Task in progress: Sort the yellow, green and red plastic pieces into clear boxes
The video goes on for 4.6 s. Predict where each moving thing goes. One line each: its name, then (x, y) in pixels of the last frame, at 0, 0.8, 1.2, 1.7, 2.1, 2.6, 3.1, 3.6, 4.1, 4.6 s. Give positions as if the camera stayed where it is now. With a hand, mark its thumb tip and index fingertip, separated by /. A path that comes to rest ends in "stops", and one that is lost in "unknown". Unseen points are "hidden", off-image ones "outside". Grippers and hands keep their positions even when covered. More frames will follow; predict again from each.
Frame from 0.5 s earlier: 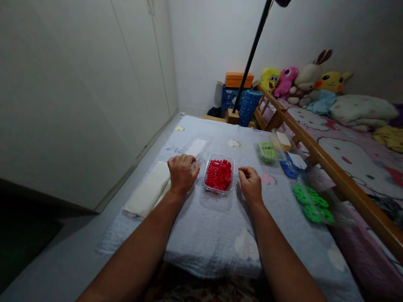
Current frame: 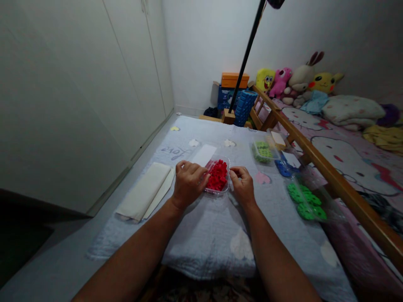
clear lid with white label: (203, 157) (212, 167) (212, 169) stops
left hand: (208, 173)/(207, 175) (230, 194)/(225, 190) (201, 164)/(196, 153) (206, 166)/(203, 157) (203, 168)/(201, 162) (202, 168)/(202, 167) (202, 168)/(201, 164) stops
right hand: (232, 172)/(229, 172) (226, 174)/(227, 172) (223, 176)/(230, 165) (222, 176)/(228, 166) (222, 177)/(228, 167) (223, 176)/(228, 168) (225, 172)/(227, 167) stops

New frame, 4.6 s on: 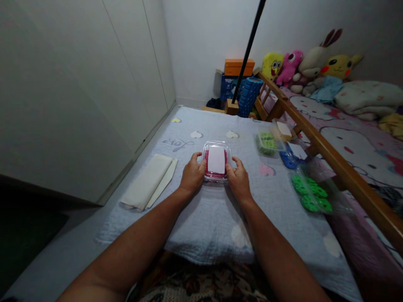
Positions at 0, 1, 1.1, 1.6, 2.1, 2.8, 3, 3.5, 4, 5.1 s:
clear plastic box: (217, 164) (222, 164) (226, 164) (243, 161) (252, 164) (275, 171) (277, 170) (276, 170) (277, 171) (276, 168)
clear lid with white label: (217, 159) (222, 159) (227, 159) (244, 156) (254, 160) (278, 166) (279, 166) (279, 165) (280, 167) (278, 162)
bunch of red plastic pieces: (217, 165) (221, 165) (225, 165) (240, 162) (250, 164) (272, 170) (273, 170) (273, 170) (276, 172) (271, 167)
right hand: (227, 164)/(229, 158) (233, 162)/(235, 158) (238, 161)/(239, 158) (243, 165)/(248, 157) (248, 178)/(246, 176) (272, 184)/(271, 183) (274, 184)/(272, 183) (269, 180)/(267, 176) (230, 173)/(229, 169) (269, 165)/(267, 163)

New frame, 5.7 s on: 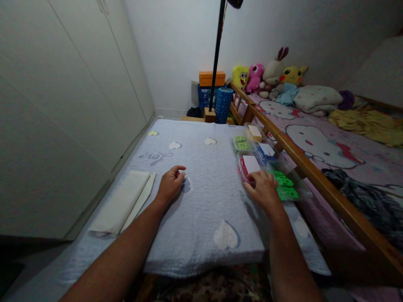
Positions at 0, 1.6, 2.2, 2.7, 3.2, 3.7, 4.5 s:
clear plastic box: (249, 169) (208, 168) stops
clear lid with white label: (251, 164) (209, 164) (209, 163) (209, 163) (209, 163) (209, 161) (227, 158)
bunch of red plastic pieces: (246, 169) (207, 169) (207, 169) (207, 169) (207, 170) (205, 170) (208, 168)
left hand: (184, 173)/(186, 171) (204, 181)/(194, 162) (204, 182)/(197, 163) (204, 183)/(196, 162) (205, 184)/(196, 162) (205, 183)/(196, 161) (196, 173)/(194, 165)
right hand: (246, 182)/(247, 179) (214, 157)/(216, 151) (216, 155)/(217, 146) (217, 153)/(217, 144) (217, 156)/(216, 144) (217, 153)/(218, 143) (236, 158)/(243, 148)

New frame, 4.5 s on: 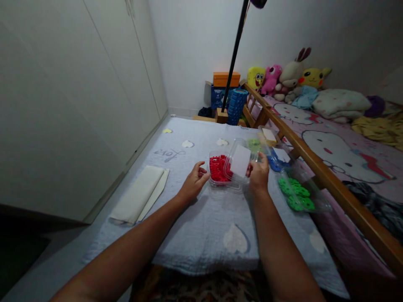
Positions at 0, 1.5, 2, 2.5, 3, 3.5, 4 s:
clear plastic box: (220, 169) (221, 164) (219, 165) (217, 164) (209, 155) (216, 148) (219, 155)
left hand: (209, 173)/(206, 165) (215, 164)/(216, 165) (216, 164)/(215, 168) (212, 161)/(211, 162) (201, 149)/(199, 149) (208, 157)/(207, 159) (210, 162)/(203, 165)
right hand: (251, 161)/(257, 152) (246, 165)/(249, 161) (247, 166)/(250, 162) (248, 161)/(249, 164) (246, 162)/(247, 166) (245, 160)/(243, 164) unknown

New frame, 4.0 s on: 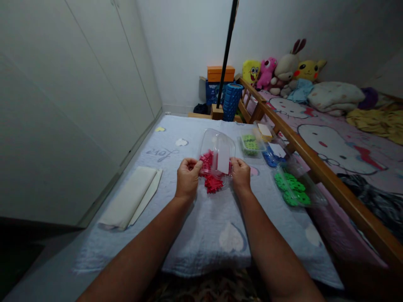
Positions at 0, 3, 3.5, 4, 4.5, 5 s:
clear plastic box: (213, 154) (181, 139) (173, 135) (167, 132) (167, 124) (169, 124)
clear lid with white label: hidden (179, 136) (172, 131) (167, 126) (168, 120) (169, 119)
left hand: (203, 160)/(196, 164) (170, 145)/(169, 147) unknown

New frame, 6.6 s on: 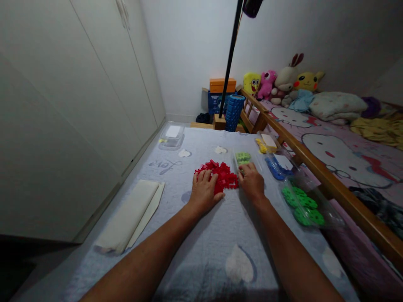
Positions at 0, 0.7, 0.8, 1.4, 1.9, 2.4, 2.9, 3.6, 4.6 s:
bunch of red plastic pieces: (216, 177) (216, 175) (216, 176) (213, 173) (212, 173) (212, 173) (201, 177) (204, 188) (204, 188)
clear plastic box: (244, 163) (240, 167) (238, 168) (236, 169) (236, 169) (234, 169) (228, 174) (222, 166) (224, 170)
plain clear lid: (246, 159) (241, 163) (239, 164) (238, 165) (238, 163) (237, 162) (236, 160) (251, 159) (250, 158)
bunch of lime green plastic pieces: (244, 159) (240, 166) (238, 167) (236, 169) (235, 169) (234, 169) (228, 174) (222, 165) (224, 176)
left hand: (222, 194)/(219, 176) (215, 181)/(213, 171) (215, 181)/(214, 172) (220, 185)/(220, 178) (222, 186)/(223, 179) (222, 188)/(224, 179) (223, 181)/(223, 182) (213, 165)/(214, 170) (214, 163)/(214, 167)
right hand: (241, 173)/(237, 171) (234, 174)/(245, 163) (232, 176)/(243, 165) (229, 175)/(245, 162) (230, 178)/(244, 161) (230, 179)/(243, 159) (227, 182)/(245, 159) (247, 172)/(258, 162) (246, 172)/(255, 163)

